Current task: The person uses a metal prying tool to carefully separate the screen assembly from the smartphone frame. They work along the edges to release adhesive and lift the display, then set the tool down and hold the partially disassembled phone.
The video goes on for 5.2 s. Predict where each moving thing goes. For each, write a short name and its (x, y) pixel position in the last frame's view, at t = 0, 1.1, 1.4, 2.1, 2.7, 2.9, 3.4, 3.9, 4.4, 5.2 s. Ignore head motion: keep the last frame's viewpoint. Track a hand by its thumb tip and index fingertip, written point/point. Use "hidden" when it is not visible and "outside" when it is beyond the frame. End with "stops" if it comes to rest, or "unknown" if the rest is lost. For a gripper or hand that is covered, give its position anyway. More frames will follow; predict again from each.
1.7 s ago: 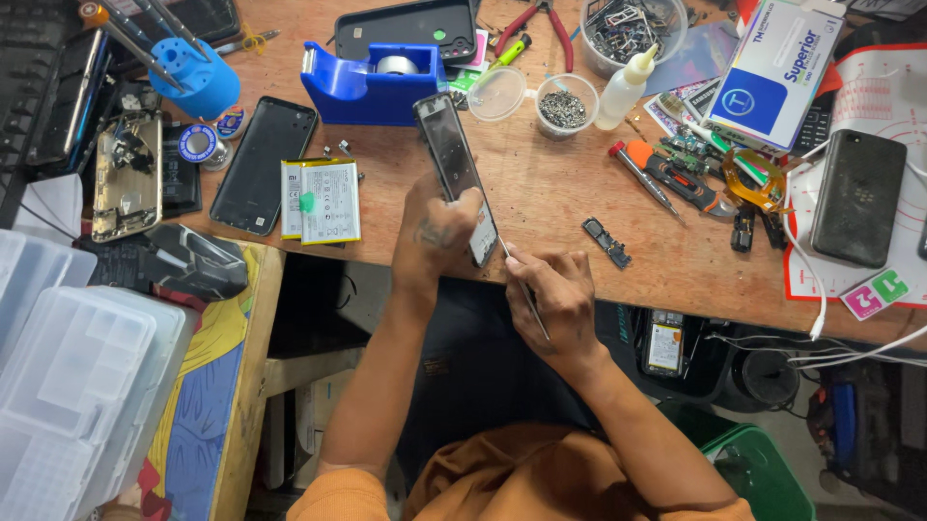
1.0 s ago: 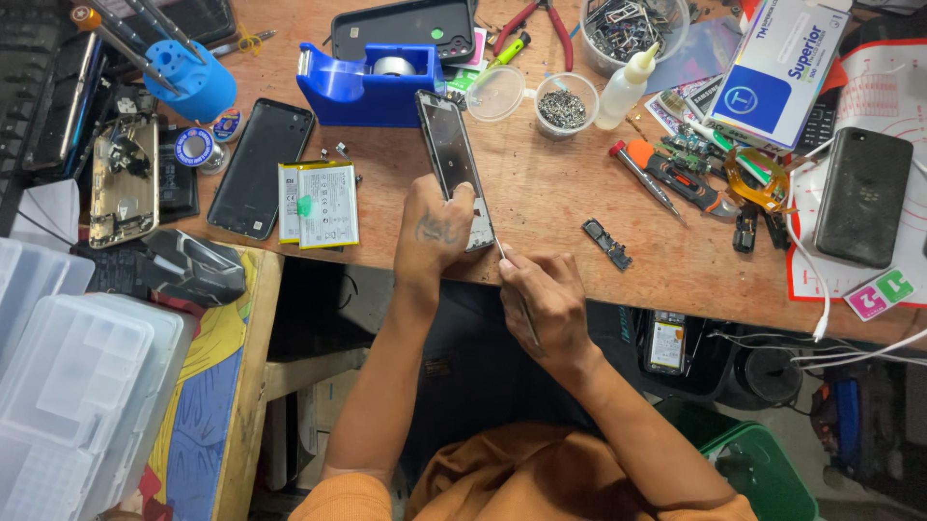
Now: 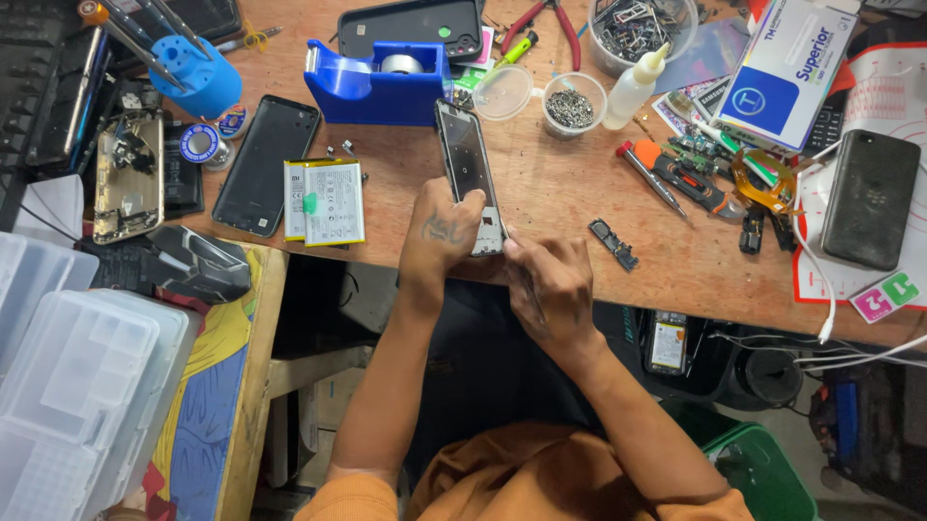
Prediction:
smartphone mid-frame: (469, 177) (469, 184) (466, 190) (456, 190) (439, 192) (436, 196) (389, 231) (327, 234) (390, 226) (457, 234)
metal tweezers: (526, 281) (525, 293) (554, 294) (521, 337) (552, 360) (562, 291) (580, 238) (481, 312) (610, 244) (613, 315)
small black phone speaker module: (613, 245) (613, 245) (613, 245) (613, 245) (613, 245) (613, 245) (613, 245) (613, 245) (576, 235) (713, 244)
left hand: (475, 204)/(472, 208) (481, 204)/(475, 205) (479, 205)/(485, 212) (477, 212)/(487, 226) (467, 207)/(485, 231) (458, 215)/(484, 229) (419, 229)/(387, 163) (363, 224)/(313, 159) (421, 226)/(392, 162) (433, 216)/(476, 189)
right hand: (508, 256)/(508, 244) (512, 276)/(510, 263) (530, 275)/(537, 271) (499, 315)/(490, 304) (507, 307)/(504, 307) (503, 294)/(538, 249) (517, 271)/(555, 222) (465, 337)/(459, 301) (574, 250)/(582, 225) (558, 303)/(572, 282)

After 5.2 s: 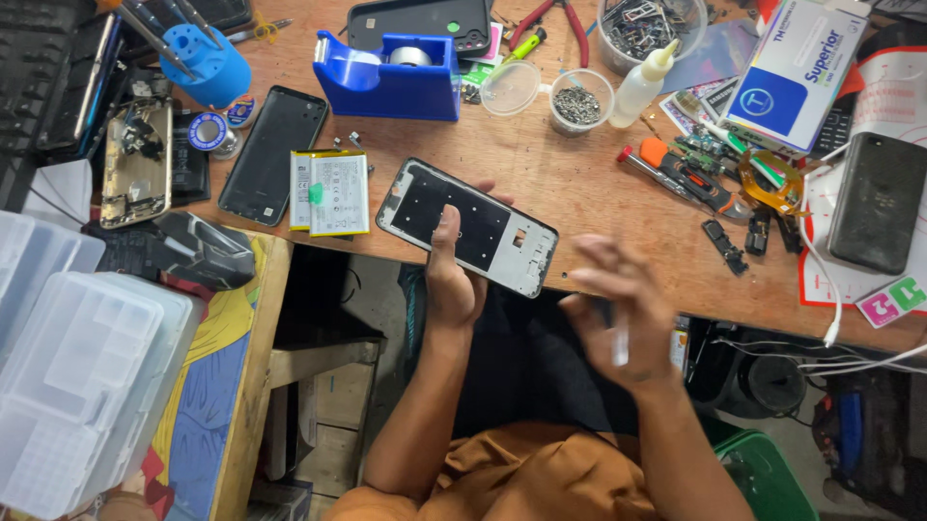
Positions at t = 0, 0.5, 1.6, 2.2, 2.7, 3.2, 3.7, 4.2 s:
smartphone mid-frame: (466, 227) (493, 236) (541, 210) (529, 201) (502, 192) (510, 203) stops
metal tweezers: (621, 311) (524, 305) (621, 271) (602, 252) (544, 87) outside outside hidden
left hand: (444, 209)/(487, 183) (413, 219)/(513, 214) (504, 254)/(501, 250) (495, 226)/(488, 209) (459, 198)/(452, 172) (459, 195)/(451, 172) (463, 195)/(456, 171) (459, 205)/(450, 179)
right hand: (566, 298)/(581, 278) (481, 334)/(493, 312) (560, 275)/(594, 268) (549, 259)/(571, 251) (502, 94)/(518, 88) outside outside (473, 216)/(493, 204)

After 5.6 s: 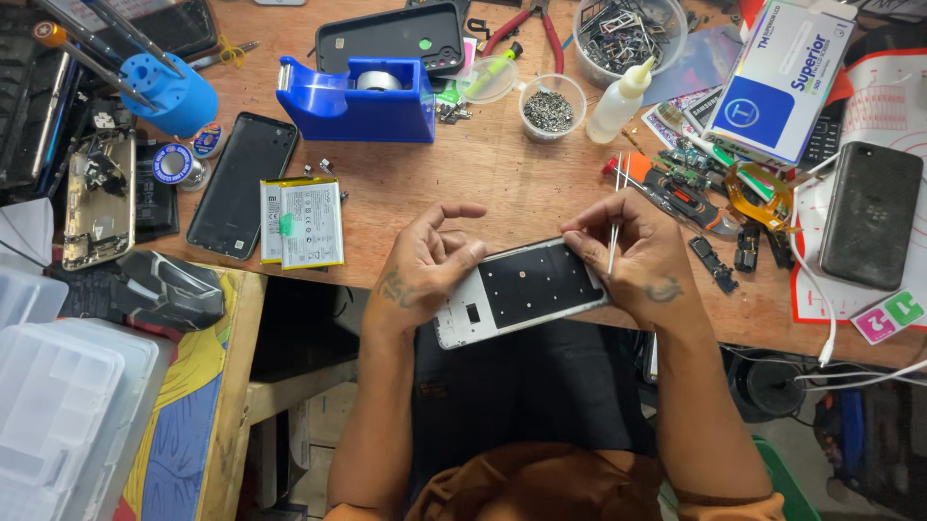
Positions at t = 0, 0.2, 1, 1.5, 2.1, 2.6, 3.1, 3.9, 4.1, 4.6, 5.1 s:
smartphone mid-frame: (520, 292) (515, 269) (478, 236) (476, 233) (478, 228) (477, 229) (480, 228) (479, 229) stops
metal tweezers: (617, 213) (623, 222) (559, 304) (539, 329) (540, 330) (532, 317) (527, 309) (527, 316) (525, 305) (520, 279) (517, 262)
left hand: (476, 242)/(475, 210) (420, 221)/(439, 182) (466, 229)/(464, 235) (471, 224)/(447, 174) (465, 218)/(436, 158) (469, 214)/(443, 155) (469, 219)/(440, 161) (472, 220)/(455, 186) (468, 218)/(448, 172) (474, 220)/(463, 208) (470, 220)/(455, 191)
right hand: (569, 237)/(582, 224) (574, 236)/(590, 228) (554, 301)/(550, 273) (539, 335)/(541, 326) (531, 328)/(538, 325) (520, 306)/(526, 305) (517, 301)/(523, 297) (522, 312)/(527, 310) (517, 297)/(522, 291) (512, 273)/(517, 264) (505, 250)/(512, 244)

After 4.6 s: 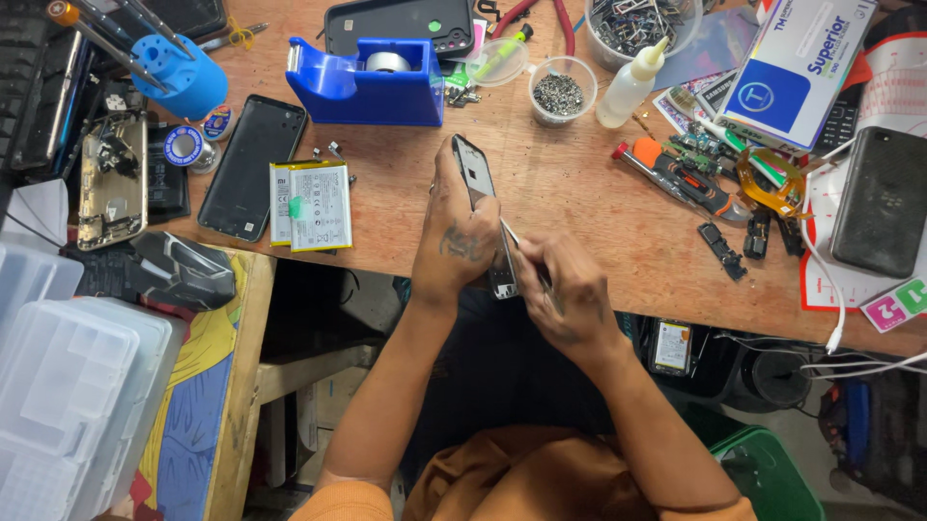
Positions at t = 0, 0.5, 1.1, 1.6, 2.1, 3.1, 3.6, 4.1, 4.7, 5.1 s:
smartphone mid-frame: (485, 217) (483, 220) (483, 219) (476, 225) (479, 227) (480, 271) (505, 279) (455, 225) (460, 217) (456, 195)
metal tweezers: (530, 265) (527, 247) (549, 334) (523, 252) (518, 238) (583, 215) (602, 219) (582, 270) (545, 285) (546, 289)
left hand: (484, 205)/(474, 193) (480, 205)/(466, 176) (477, 202)/(469, 174) (467, 207)/(453, 160) (477, 206)/(459, 164) (462, 251)/(485, 179) (493, 236)/(491, 174) (490, 247)/(493, 232) (498, 250)/(492, 213) (474, 213)/(487, 216)
right hand: (522, 259)/(527, 250) (516, 236)/(522, 229) (536, 319)/(543, 318) (513, 242)/(520, 233) (506, 229)/(509, 218) (572, 234)/(569, 212) (573, 227)/(580, 226) (579, 272)/(560, 226) (540, 283)/(533, 263) (532, 294)/(534, 272)

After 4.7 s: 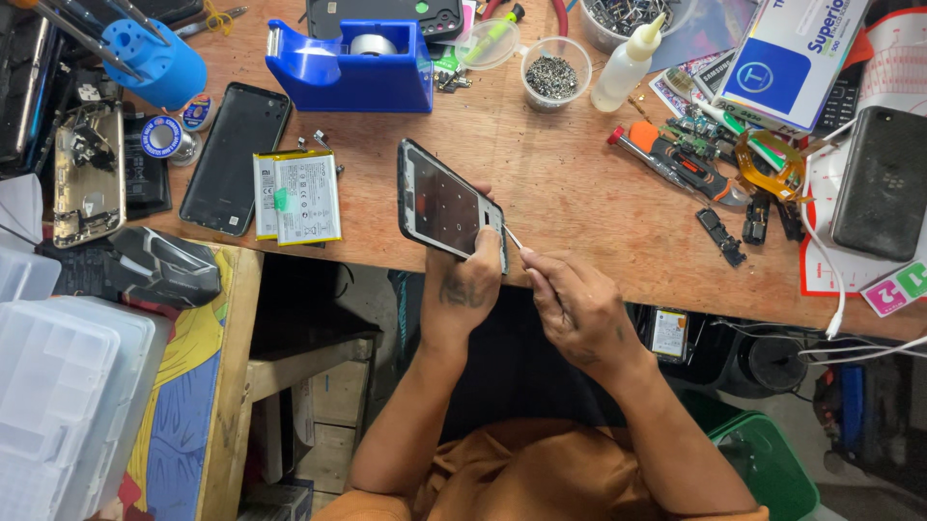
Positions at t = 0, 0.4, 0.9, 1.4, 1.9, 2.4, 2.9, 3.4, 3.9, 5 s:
smartphone mid-frame: (452, 207) (447, 184) (456, 166) (462, 163) (466, 164) (461, 169) (460, 178) (473, 213) (476, 244) (528, 298)
metal tweezers: (540, 275) (541, 279) (540, 290) (539, 283) (520, 239) (532, 261) (509, 196) (516, 196) (563, 256) (635, 304)
left hand: (491, 239)/(484, 202) (466, 202)/(479, 205) (461, 170)/(451, 147) (464, 162)/(463, 136) (464, 168)/(465, 145) (462, 167)/(465, 160) (466, 181)/(469, 167) (478, 216)/(492, 187) (452, 208)/(477, 196) (462, 327)/(445, 256)
right hand: (534, 273)/(527, 253) (526, 285)/(528, 262) (531, 287)/(528, 267) (530, 281)/(529, 261) (509, 232)/(508, 216) (524, 261)/(524, 245) (494, 186)/(496, 170) (504, 184)/(507, 166) (521, 260)/(531, 223) (596, 328)/(606, 286)

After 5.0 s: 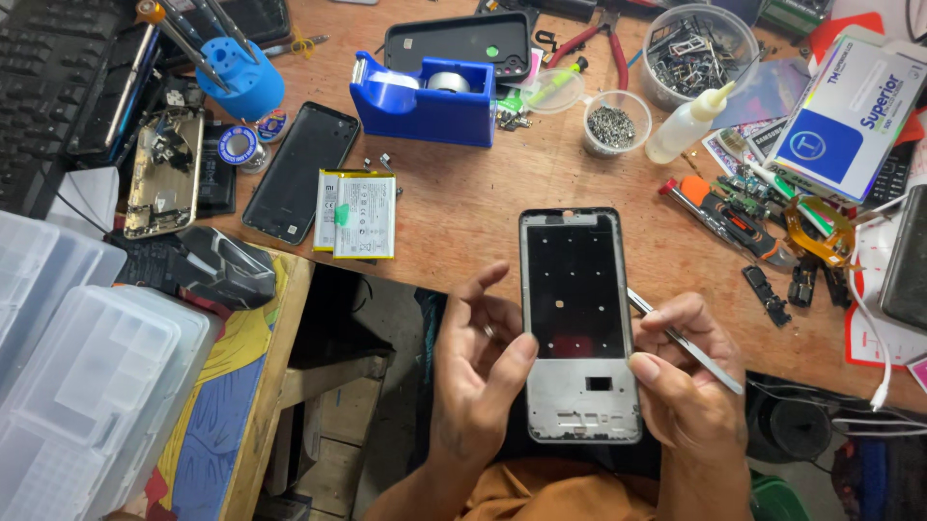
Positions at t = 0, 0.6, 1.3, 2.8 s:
smartphone mid-frame: (579, 324) (535, 262) (498, 242) (425, 232)
metal tweezers: (684, 342) (599, 334) (597, 284) (555, 260)
left hand: (518, 346)/(502, 275) (536, 272)/(537, 222) (441, 230)/(522, 201) (454, 258)/(400, 212)
right hand: (642, 361)/(654, 321) (554, 337)/(579, 325) (553, 300)/(574, 282) (533, 272)/(537, 253)

